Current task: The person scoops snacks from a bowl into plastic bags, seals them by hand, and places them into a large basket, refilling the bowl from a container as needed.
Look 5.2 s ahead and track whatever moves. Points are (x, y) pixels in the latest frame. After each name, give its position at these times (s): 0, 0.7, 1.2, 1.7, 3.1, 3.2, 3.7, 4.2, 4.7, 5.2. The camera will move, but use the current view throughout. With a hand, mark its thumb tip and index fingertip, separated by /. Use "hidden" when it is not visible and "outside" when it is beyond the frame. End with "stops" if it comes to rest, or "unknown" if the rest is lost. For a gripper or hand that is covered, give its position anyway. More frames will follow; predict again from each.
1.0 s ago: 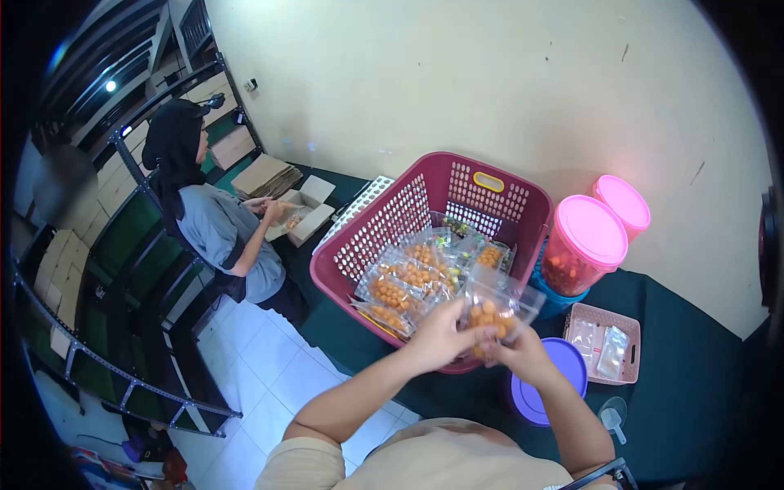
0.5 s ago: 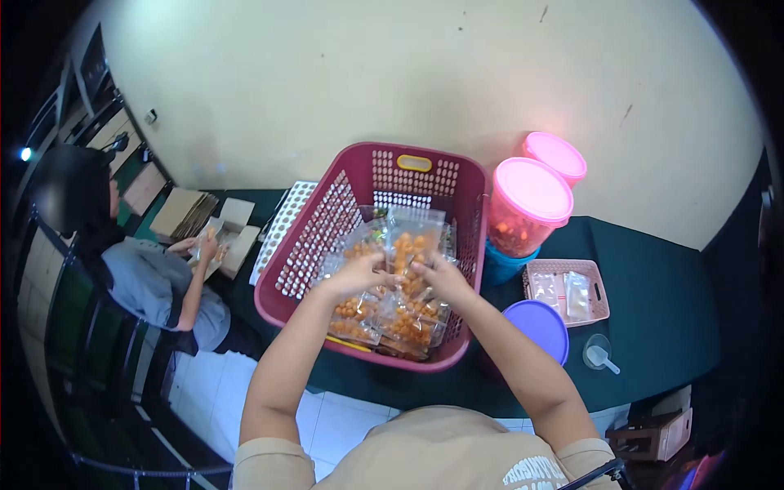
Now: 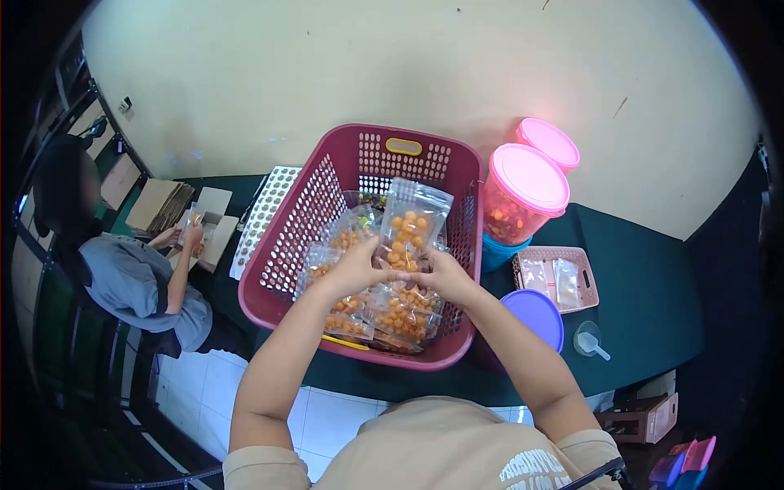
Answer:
clear zip bag of orange snack balls: (410, 227) (409, 231) (403, 251) (402, 253) (405, 242) (404, 240) (394, 221) (401, 223) (403, 226) (415, 227)
left hand: (402, 269)/(392, 249) (400, 262)/(393, 248) (405, 270)/(395, 247) (403, 273)/(394, 252) (402, 268)/(391, 243) (403, 273)/(395, 247) (396, 253)/(384, 227) (396, 269)/(389, 237) (397, 273)/(389, 240) (401, 271)/(400, 257)
right hand: (401, 276)/(405, 263) (402, 275)/(400, 278) (405, 268)/(411, 264) (407, 262)/(401, 261) (407, 267)/(409, 260) (409, 258)/(411, 256) (404, 267)/(406, 261) (405, 273)/(405, 255) (403, 276)/(405, 263) (404, 270)/(406, 268)

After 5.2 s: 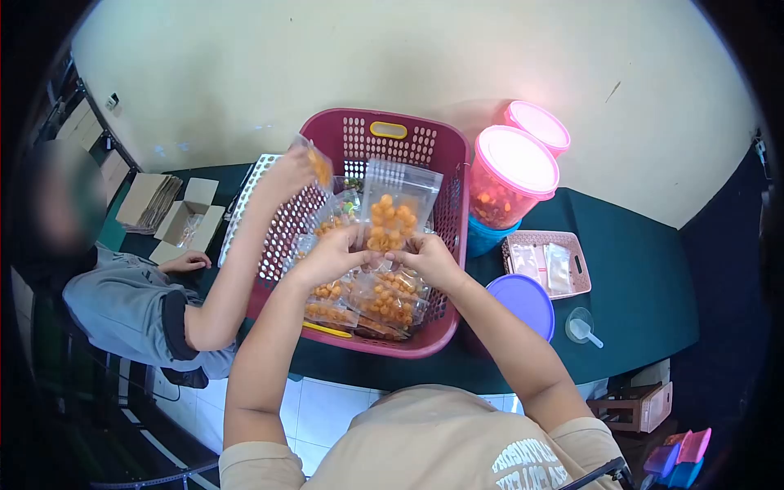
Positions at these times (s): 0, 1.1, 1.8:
left hand: (381, 256)/(381, 241) (384, 257)/(380, 241) (376, 239)/(374, 228)
right hand: (385, 255)/(388, 253) (394, 239)/(390, 236) (403, 225)/(395, 223)

